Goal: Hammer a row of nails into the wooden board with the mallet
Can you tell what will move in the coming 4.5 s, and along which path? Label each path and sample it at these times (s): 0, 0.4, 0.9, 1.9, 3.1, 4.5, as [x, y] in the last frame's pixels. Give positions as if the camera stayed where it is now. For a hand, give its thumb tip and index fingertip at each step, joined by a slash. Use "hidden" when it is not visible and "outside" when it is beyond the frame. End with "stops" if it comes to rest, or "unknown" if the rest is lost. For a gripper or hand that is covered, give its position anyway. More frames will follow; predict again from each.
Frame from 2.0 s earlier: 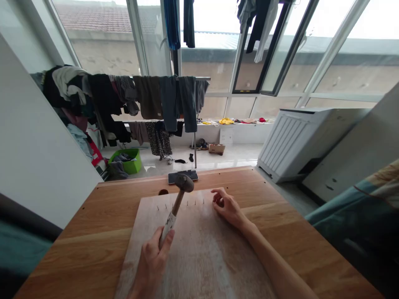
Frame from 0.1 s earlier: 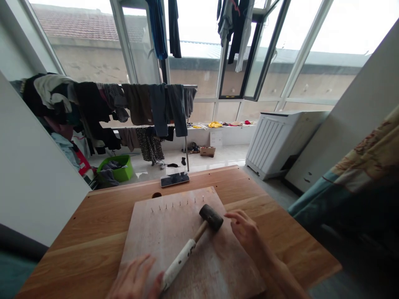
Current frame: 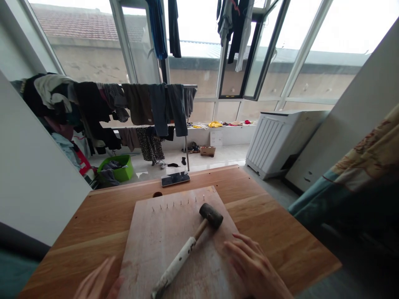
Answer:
pale wooden board: [182, 245] [198, 239] [239, 224] hidden [176, 221] [176, 221]
right hand: [234, 256]/[224, 244] [248, 249]/[244, 235] [307, 237]/[289, 229] [208, 238]/[202, 223] [192, 179]/[190, 176] unknown

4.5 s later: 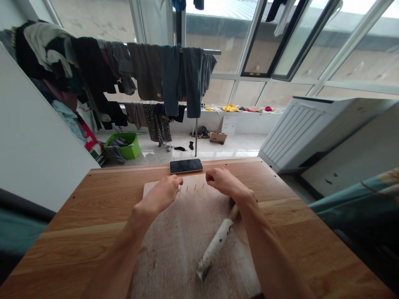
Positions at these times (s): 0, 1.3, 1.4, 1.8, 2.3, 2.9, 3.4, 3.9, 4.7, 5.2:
pale wooden board: [192, 230] [192, 230] [192, 230] [192, 230] [192, 230] [192, 230] [192, 230] [192, 230] [192, 230] [203, 230]
left hand: [178, 188]/[182, 189] [185, 192]/[188, 196] [184, 194]/[187, 198] [187, 194]/[188, 200] [186, 194]/[186, 200] [186, 193]/[186, 200] [187, 198]/[187, 203] [192, 200]/[192, 203] [184, 277]/[188, 271] outside/[169, 278]

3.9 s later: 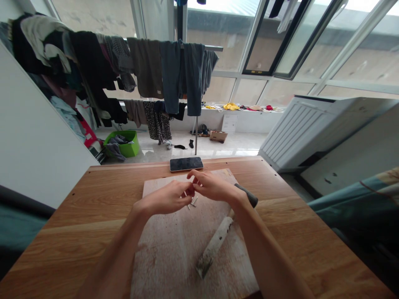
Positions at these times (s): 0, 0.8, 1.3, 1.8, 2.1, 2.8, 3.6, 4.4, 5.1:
rubber mallet with white handle: [227, 223] [227, 223] [227, 223] [227, 223] [227, 223] [227, 223] [227, 223] [254, 235] [248, 210]
pale wooden board: [192, 229] [192, 229] [203, 226] [144, 236] [108, 240] [175, 235] [193, 229] stops
small metal nail: hidden hidden hidden hidden hidden hidden hidden [216, 204] [221, 181]
left hand: [191, 197]/[192, 201] [183, 274]/[187, 268] outside/[168, 275] outside/[77, 278] unknown
right hand: [193, 184]/[187, 181] [206, 175]/[199, 168] [258, 233]/[254, 220] [204, 263]/[202, 236] [152, 294]/[146, 263] [230, 256]/[227, 247] [223, 236]/[218, 221] [246, 222]/[247, 204] [235, 195]/[233, 193]

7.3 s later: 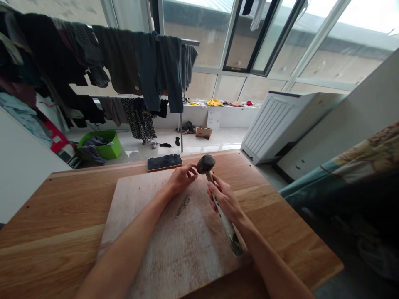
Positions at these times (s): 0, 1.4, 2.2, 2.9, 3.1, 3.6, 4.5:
rubber mallet with white handle: [217, 198] [217, 200] [209, 198] [205, 199] [205, 199] [204, 202] [202, 203]
small metal nail: hidden [187, 199] [187, 178] stops
left hand: [197, 176]/[200, 170] [185, 196]/[183, 197] [186, 179]/[188, 179] [189, 177]/[191, 178] [189, 178]/[191, 176] [189, 178]/[189, 177] [188, 178]/[190, 173]
right hand: [207, 183]/[203, 178] [208, 183]/[207, 185] [202, 181]/[201, 183] [199, 184]/[194, 183] [199, 184]/[194, 183] [198, 186]/[194, 178] [196, 188]/[190, 182]

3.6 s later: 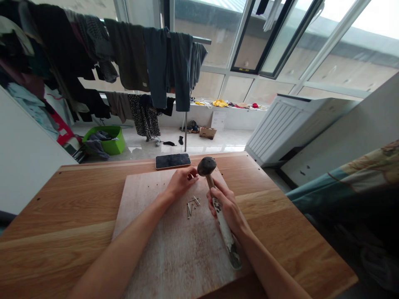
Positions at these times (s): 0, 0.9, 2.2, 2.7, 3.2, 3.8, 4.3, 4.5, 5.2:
rubber mallet with white handle: [216, 203] [214, 205] [217, 203] [216, 204] [212, 205] [209, 207] [213, 204] stops
small metal nail: hidden hidden [198, 198] [189, 176] stops
small metal nail: hidden hidden hidden hidden hidden hidden [192, 199] [191, 199] [182, 178]
left hand: [198, 178]/[198, 177] [197, 178]/[199, 173] [195, 199]/[197, 200] [190, 177]/[192, 176] [189, 179]/[192, 176] [186, 180]/[188, 178] [193, 198]/[190, 195] [188, 197]/[188, 197] [182, 178]/[184, 177]
right hand: [211, 188]/[205, 179] [208, 189]/[201, 183] [212, 186]/[206, 182] [210, 187]/[204, 182] [205, 190]/[199, 181] [200, 192]/[194, 182] [206, 189]/[199, 182] stops

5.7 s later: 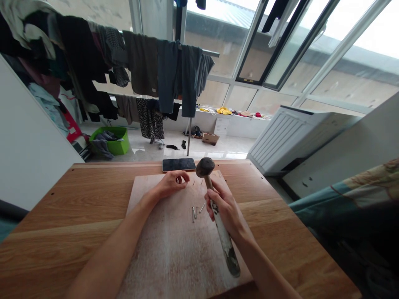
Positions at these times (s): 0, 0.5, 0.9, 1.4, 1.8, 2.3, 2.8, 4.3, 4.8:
rubber mallet with white handle: [214, 208] [203, 214] [202, 214] [215, 207] [217, 207] [215, 207] [214, 208] [192, 216] [197, 214]
small metal nail: [202, 208] [202, 208] [202, 208] [202, 208] [204, 210] [182, 184] [178, 184] stops
left hand: [186, 184]/[189, 184] [185, 185]/[189, 176] [184, 185]/[189, 178] [189, 202]/[194, 198] [205, 211]/[201, 208] [181, 187]/[180, 188] [175, 186]/[177, 188] [177, 187]/[179, 187] [180, 188]/[179, 185]
right hand: [207, 190]/[202, 179] [196, 196]/[192, 184] [195, 197]/[190, 186] [213, 189]/[210, 189] [218, 188]/[216, 194] [215, 189]/[212, 187] [212, 190]/[209, 190] [185, 200]/[182, 189] [191, 196]/[187, 188]

